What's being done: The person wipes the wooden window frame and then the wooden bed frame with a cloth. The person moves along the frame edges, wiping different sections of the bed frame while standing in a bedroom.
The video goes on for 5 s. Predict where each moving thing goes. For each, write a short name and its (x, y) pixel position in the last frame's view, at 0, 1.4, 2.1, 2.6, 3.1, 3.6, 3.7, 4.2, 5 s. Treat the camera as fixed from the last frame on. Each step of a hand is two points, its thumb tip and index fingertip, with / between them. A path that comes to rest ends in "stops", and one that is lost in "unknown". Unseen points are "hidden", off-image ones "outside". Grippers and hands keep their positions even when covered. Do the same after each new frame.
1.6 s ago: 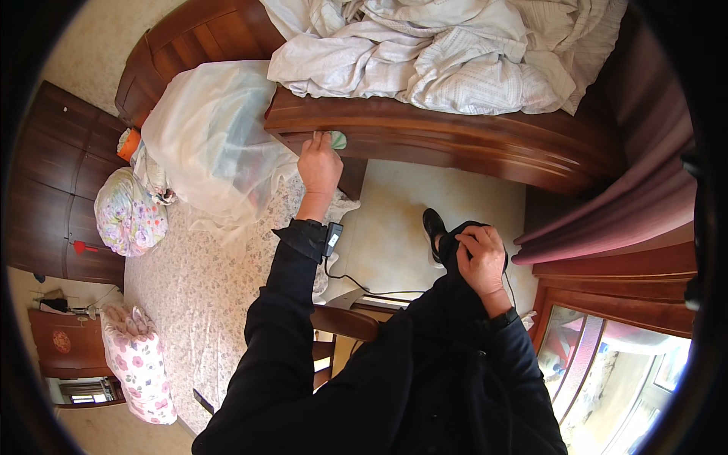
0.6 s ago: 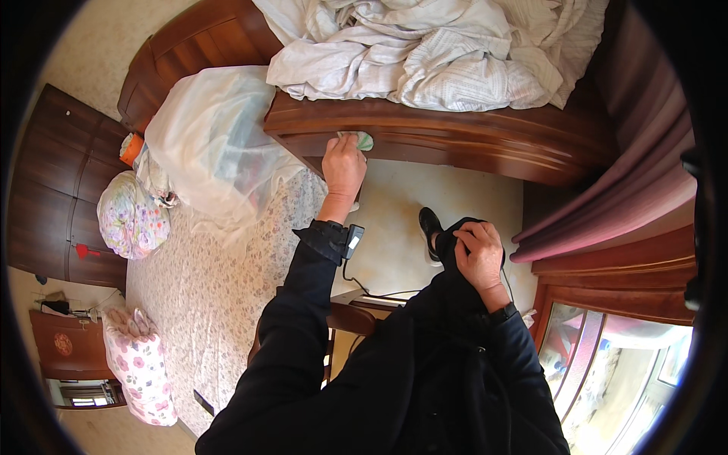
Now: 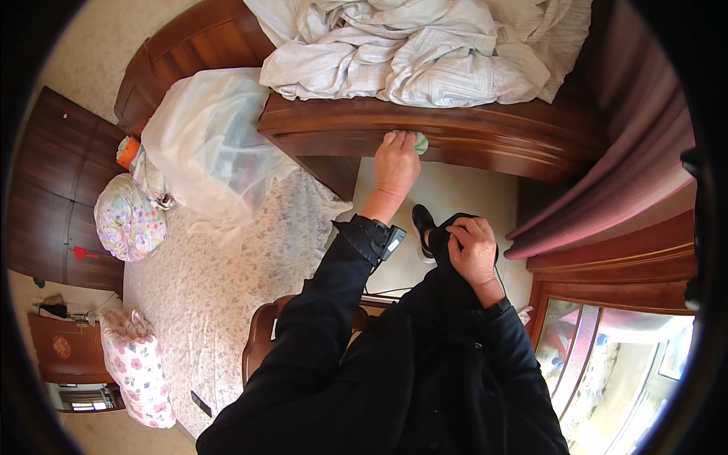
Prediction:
small green cloth: (420, 143) (461, 149) (500, 156) (512, 158) (547, 164) (495, 155) (472, 152) (544, 166) (497, 162)
left hand: (409, 147)/(412, 135) (448, 152)/(453, 142) (488, 157)/(494, 147) (500, 159)/(505, 153) (538, 169)/(541, 163) (484, 157)/(490, 149) (462, 151)/(469, 143) (534, 168)/(537, 162) (588, 190)/(586, 187)
right hand: (457, 235)/(452, 230) (458, 240)/(455, 234) (460, 244)/(457, 233) (467, 242)/(465, 230) (485, 246)/(487, 235) (505, 246)/(502, 237) (505, 245)/(502, 236) (511, 248)/(507, 240) (520, 266)/(517, 260)

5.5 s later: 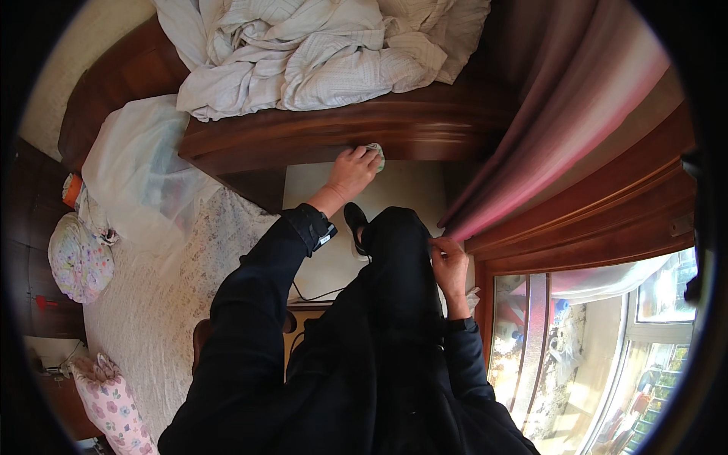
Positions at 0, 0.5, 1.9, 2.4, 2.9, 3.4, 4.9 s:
small green cloth: (377, 155) (280, 166) (347, 169) (315, 179) (280, 177) (251, 178) (263, 177)
left hand: (371, 167)/(377, 158) (274, 170)/(277, 162) (336, 171)/(340, 162) (306, 176)/(311, 166) (269, 178)/(269, 172) (245, 180)/(242, 177) (250, 172)/(253, 171)
right hand: (437, 246)/(432, 239) (428, 247)/(423, 242) (436, 249)/(431, 242) (434, 236)/(428, 230) (421, 205)/(414, 199) (377, 217)/(373, 213) (370, 216)/(366, 212)

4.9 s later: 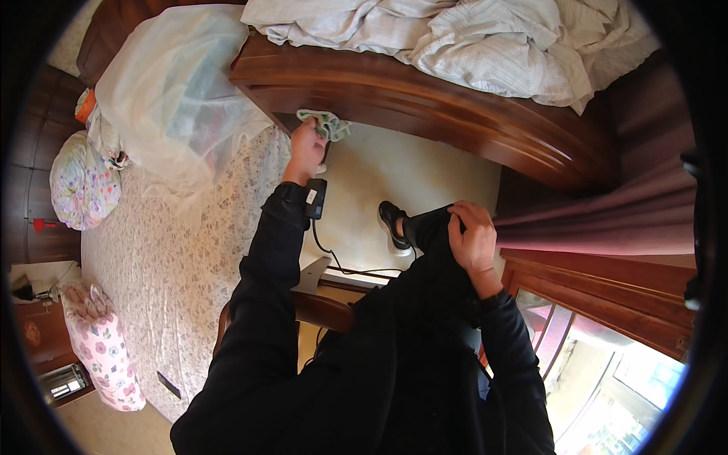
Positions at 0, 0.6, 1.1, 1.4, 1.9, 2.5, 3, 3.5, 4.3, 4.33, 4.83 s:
small green cloth: (325, 124) (386, 136) (407, 140) (375, 130) (415, 144) (384, 132) (394, 131) stops
left hand: (310, 115)/(314, 114) (372, 125)/(374, 125) (393, 129)/(395, 129) (361, 121)/(363, 122) (400, 131)/(403, 132) (370, 120)/(372, 122) (383, 116)/(381, 122) (384, 115)/(383, 113) stops

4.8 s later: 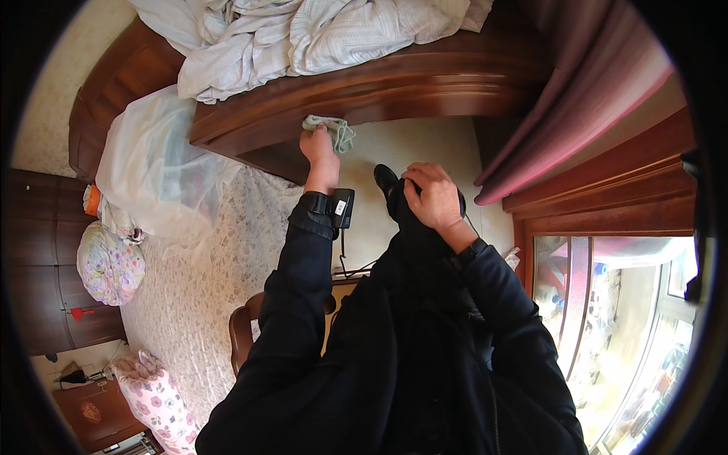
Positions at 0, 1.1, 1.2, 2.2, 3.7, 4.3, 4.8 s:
small green cloth: (333, 131) (330, 124) (330, 128) (334, 130) (442, 97) (362, 111) (334, 111)
left hand: (321, 123)/(319, 121) (329, 121)/(320, 122) (330, 125)/(321, 126) (334, 129)/(324, 128) (306, 192)/(307, 182) (321, 202)/(322, 195) (323, 201)/(322, 193)

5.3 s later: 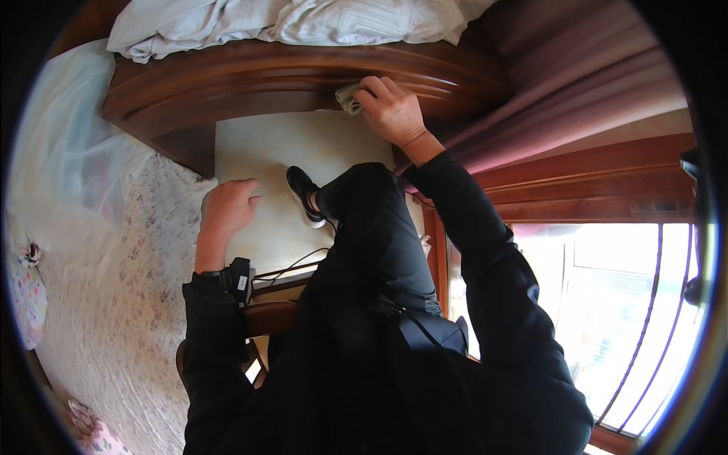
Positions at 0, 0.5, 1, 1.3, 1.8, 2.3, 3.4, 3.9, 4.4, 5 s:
small green cloth: (348, 98) (405, 99) (405, 103) (464, 108) (418, 95) (449, 90) (245, 100) (191, 118) (236, 62) (163, 97)
left hand: (256, 199)/(253, 188) (255, 201)/(252, 189) (252, 203)/(248, 191) (251, 202)/(248, 190) (256, 200)/(254, 188) (259, 196)/(255, 192) (250, 169)/(244, 167) (247, 175)/(244, 173) (252, 187)/(251, 178) (261, 193)/(257, 185)
right hand: (369, 105)/(360, 96) (416, 103)/(414, 93) (422, 108)/(418, 96) (467, 112)/(475, 102) (428, 100)/(431, 85) (451, 90)/(459, 81) (263, 91)/(247, 89) (206, 109)/(198, 106) (260, 56)/(241, 47) (173, 91)/(155, 89)

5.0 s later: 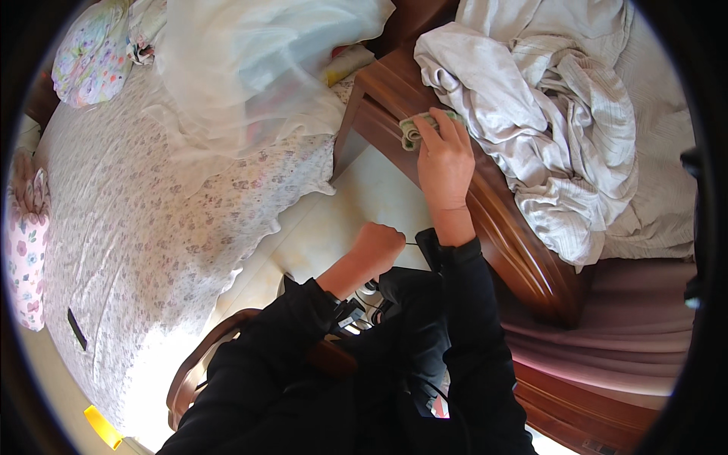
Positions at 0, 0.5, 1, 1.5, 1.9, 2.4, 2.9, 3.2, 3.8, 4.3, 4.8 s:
small green cloth: (417, 131) (361, 78) (432, 144) (376, 85) (373, 68) (380, 87) (388, 67) (394, 113) (377, 87) (440, 151) (363, 84)
left hand: (385, 255)/(387, 248) (374, 262)/(376, 260) (371, 263)/(370, 260) stops
right hand: (427, 136)/(420, 119) (376, 74)/(367, 65) (447, 155)/(439, 140) (391, 88)/(378, 75) (392, 70)/(381, 58) (399, 86)/(390, 74) (406, 69)/(396, 58) (415, 116)/(405, 103) (397, 93)/(383, 81) (452, 168)/(443, 154) (372, 95)/(362, 86)

